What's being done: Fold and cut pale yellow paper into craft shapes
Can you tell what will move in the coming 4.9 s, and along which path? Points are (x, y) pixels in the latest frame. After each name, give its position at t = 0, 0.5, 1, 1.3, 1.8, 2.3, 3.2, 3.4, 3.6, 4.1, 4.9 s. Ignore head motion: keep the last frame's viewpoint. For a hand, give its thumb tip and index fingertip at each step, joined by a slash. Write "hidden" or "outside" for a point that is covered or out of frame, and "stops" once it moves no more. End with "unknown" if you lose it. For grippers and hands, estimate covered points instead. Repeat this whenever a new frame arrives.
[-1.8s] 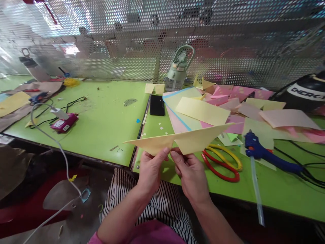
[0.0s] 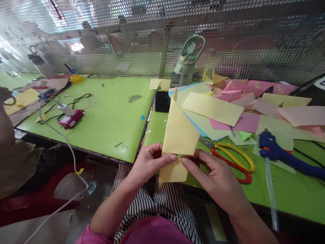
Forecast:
folded pale yellow paper: (176, 144) (175, 142) (173, 143) (173, 143) (171, 153) (173, 145) (171, 136) (176, 144) (181, 152) (182, 154) (180, 143)
left hand: (178, 156)/(175, 154) (175, 149)/(171, 154) (183, 160)/(178, 159) (181, 156)/(178, 158) (172, 145)/(176, 150) (178, 148)/(175, 151) (169, 131)/(160, 135) (176, 138)/(164, 142) (182, 147)/(171, 148) (183, 149)/(174, 152) (178, 142)/(176, 144)
right hand: (180, 159)/(180, 160) (181, 159)/(182, 161) (180, 160)/(181, 166) (180, 160)/(181, 165) (184, 155)/(182, 159) (181, 156)/(182, 162) (200, 145)/(191, 143) (202, 139)/(197, 138) (199, 134)/(192, 134) (193, 139)/(188, 137) (191, 153)/(189, 156)

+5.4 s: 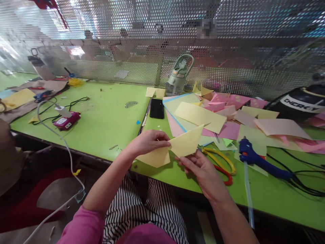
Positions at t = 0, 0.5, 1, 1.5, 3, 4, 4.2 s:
folded pale yellow paper: (173, 146) (169, 158) (166, 164) (164, 159) (164, 156) stops
left hand: (172, 142)/(171, 146) (163, 155)/(167, 153) (161, 179)/(167, 170) (164, 189)/(165, 166) (161, 173)/(163, 175) (160, 169)/(165, 160) (160, 169)/(164, 162)
right hand: (180, 155)/(181, 149) (210, 169)/(213, 162) (188, 185)/(181, 179) (177, 182)/(169, 178) (179, 171)/(177, 174) (178, 168)/(179, 172) (178, 166)/(179, 172)

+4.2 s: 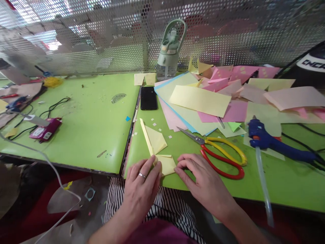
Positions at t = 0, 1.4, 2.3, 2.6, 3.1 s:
folded pale yellow paper: (158, 154) (158, 151) (155, 149) stops
left hand: (158, 171)/(161, 163) (156, 168)/(158, 159) (157, 171)/(156, 157) (155, 171)/(158, 159) (151, 163)/(156, 159)
right hand: (178, 166)/(180, 171) (175, 169)/(176, 166) (168, 172)/(159, 167) (168, 173)/(160, 170) (168, 172)/(160, 163)

